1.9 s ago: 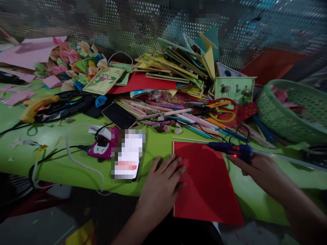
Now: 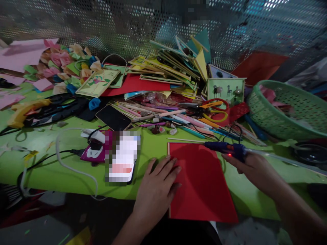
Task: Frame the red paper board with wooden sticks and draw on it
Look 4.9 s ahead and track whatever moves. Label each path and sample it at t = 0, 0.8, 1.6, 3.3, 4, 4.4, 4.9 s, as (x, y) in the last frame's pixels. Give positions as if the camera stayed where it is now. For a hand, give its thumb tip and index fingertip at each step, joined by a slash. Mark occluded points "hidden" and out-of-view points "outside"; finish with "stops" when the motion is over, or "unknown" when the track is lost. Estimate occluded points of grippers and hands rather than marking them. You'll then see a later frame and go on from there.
blue hot glue gun: (229, 149) (237, 151) (244, 151) (239, 151) (240, 152) (242, 152) (243, 152)
right hand: (223, 155)/(242, 171) (230, 156)/(248, 175) (236, 157)/(254, 175) (233, 157)/(252, 174) (233, 157)/(252, 174) (235, 156)/(255, 176) (235, 156)/(256, 175)

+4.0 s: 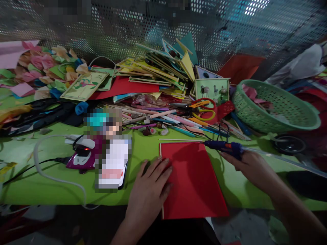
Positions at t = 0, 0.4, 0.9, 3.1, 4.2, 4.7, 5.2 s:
blue hot glue gun: (227, 148) (229, 148) (230, 148) (266, 148) (261, 155) (253, 154) (240, 145)
right hand: (221, 153)/(239, 168) (222, 153)/(241, 169) (223, 153)/(242, 169) (259, 150)/(261, 163) (258, 159)/(254, 156) (251, 151)/(243, 151) (248, 148)/(250, 151)

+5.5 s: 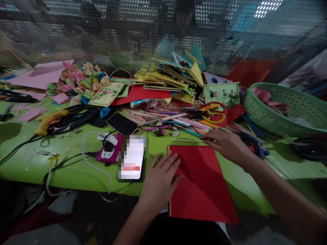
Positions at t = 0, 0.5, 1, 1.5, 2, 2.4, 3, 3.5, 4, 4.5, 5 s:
thin wooden stick: (191, 141) (185, 138) (186, 147) (185, 146) (186, 147) (187, 147) (186, 147) (191, 146) stops
left hand: (180, 175)/(181, 161) (180, 174)/(181, 161) (180, 174)/(180, 162) (180, 174)/(180, 162) (180, 174)/(180, 162) (179, 173)/(180, 161) (178, 173)/(180, 161) (176, 171)/(181, 160) (177, 166)/(178, 152) (176, 161)/(177, 148) (175, 161)/(177, 148)
right hand: (205, 139)/(201, 139) (197, 137)/(197, 138) (200, 146)/(201, 148) (199, 147)/(200, 149) (200, 147)/(200, 150) (201, 147)/(198, 149) (201, 146)/(197, 148) (221, 146)/(217, 145) (218, 154)/(211, 150) (216, 155)/(207, 148) (214, 156)/(205, 148)

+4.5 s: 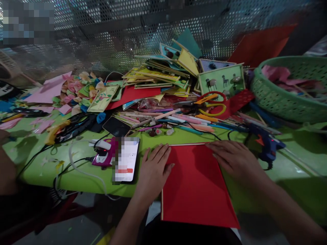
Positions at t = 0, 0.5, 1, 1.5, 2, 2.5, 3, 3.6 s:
left hand: (170, 162)/(171, 148) (169, 161)/(172, 148) (171, 161)/(171, 147) (171, 161)/(172, 148) (162, 156)/(164, 144) (166, 156)/(166, 145) stops
right hand: (215, 153)/(205, 145) (213, 153)/(204, 145) (212, 154)/(204, 145) (212, 155)/(205, 145) (215, 158)/(207, 147) (218, 160)/(212, 150) (214, 165)/(211, 160) (215, 167)/(211, 160)

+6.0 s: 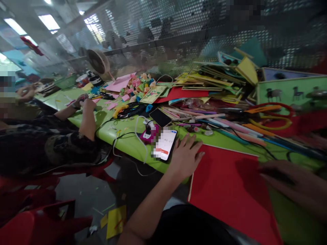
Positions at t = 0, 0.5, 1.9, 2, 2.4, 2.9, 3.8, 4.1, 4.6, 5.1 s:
right hand: (261, 175)/(259, 171) (259, 174)/(252, 156) (249, 179)/(245, 154) (249, 178)/(245, 154) (251, 176)/(249, 151) (251, 173)/(250, 153) (250, 176)/(247, 152) (249, 175)/(245, 152) (249, 176)/(249, 151) (250, 176)/(249, 153)

